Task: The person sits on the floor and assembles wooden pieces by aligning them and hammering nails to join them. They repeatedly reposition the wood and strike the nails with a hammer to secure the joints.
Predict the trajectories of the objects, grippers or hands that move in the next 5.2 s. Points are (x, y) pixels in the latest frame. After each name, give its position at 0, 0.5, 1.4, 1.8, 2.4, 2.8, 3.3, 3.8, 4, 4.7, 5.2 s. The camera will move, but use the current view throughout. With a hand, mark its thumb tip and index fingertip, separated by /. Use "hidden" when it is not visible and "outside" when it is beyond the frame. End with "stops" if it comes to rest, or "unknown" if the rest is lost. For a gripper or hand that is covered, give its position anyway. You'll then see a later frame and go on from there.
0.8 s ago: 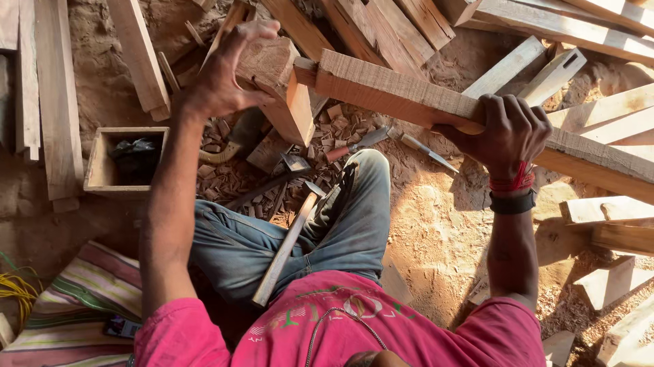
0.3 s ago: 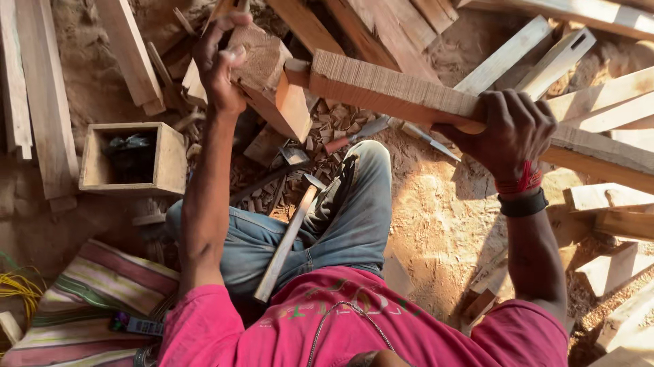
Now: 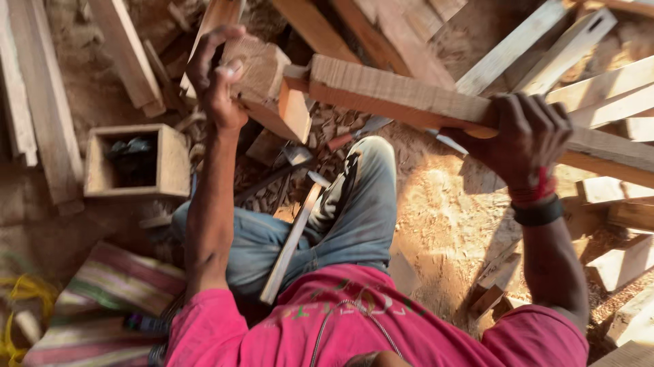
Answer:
long wooden rail with tenon: (474, 118) (453, 113) (467, 115) (473, 114) (431, 105) (453, 109) (467, 111) (465, 111) (469, 111) (469, 116) (465, 119)
adze with long dark handle: (268, 178) (268, 178) (275, 181) (277, 186) (166, 195) (115, 170) (203, 162) (202, 157) (188, 161) (207, 168) (207, 171)
left hand: (234, 75)/(240, 39) (227, 69)/(228, 27) (288, 174)/(288, 153) (294, 176)/(283, 168) (203, 178)/(190, 163) (132, 139)/(119, 126) (237, 145)/(222, 125) (240, 141)/(222, 139) (207, 144)/(200, 124) (240, 154)/(224, 139) (233, 150)/(222, 130)
right hand: (445, 128)/(495, 118) (453, 134)/(497, 125) (458, 132)/(504, 125) (455, 129)/(502, 126) (439, 123)/(480, 117) (430, 118)/(472, 110) (435, 125)/(478, 115) (433, 126)/(474, 115) (435, 122)/(478, 114) (433, 127)/(475, 115) (431, 129)/(476, 122)

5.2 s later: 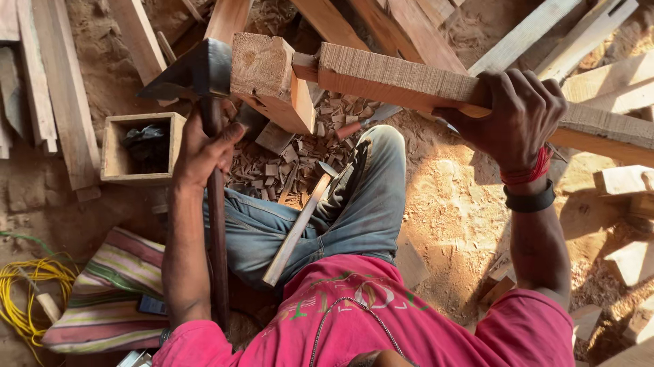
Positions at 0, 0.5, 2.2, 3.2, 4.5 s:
long wooden rail with tenon: (473, 99) (470, 96) (486, 51) (522, 88) (474, 84)
square wooden post with mortises: (272, 84) (272, 84) (242, 79) (288, 58) (265, 51)
adze with long dark handle: (214, 153) (272, 224) (270, 213) stops
left hand: (239, 131)/(228, 112) (305, 186)/(291, 183) (237, 65)/(180, 32) (314, 76)/(258, 39) (294, 81)/(235, 55)
right hand: (438, 110)/(485, 102) (440, 109)/(483, 98) (445, 53)/(472, 44) (457, 83)/(499, 68) (441, 97)/(476, 75)

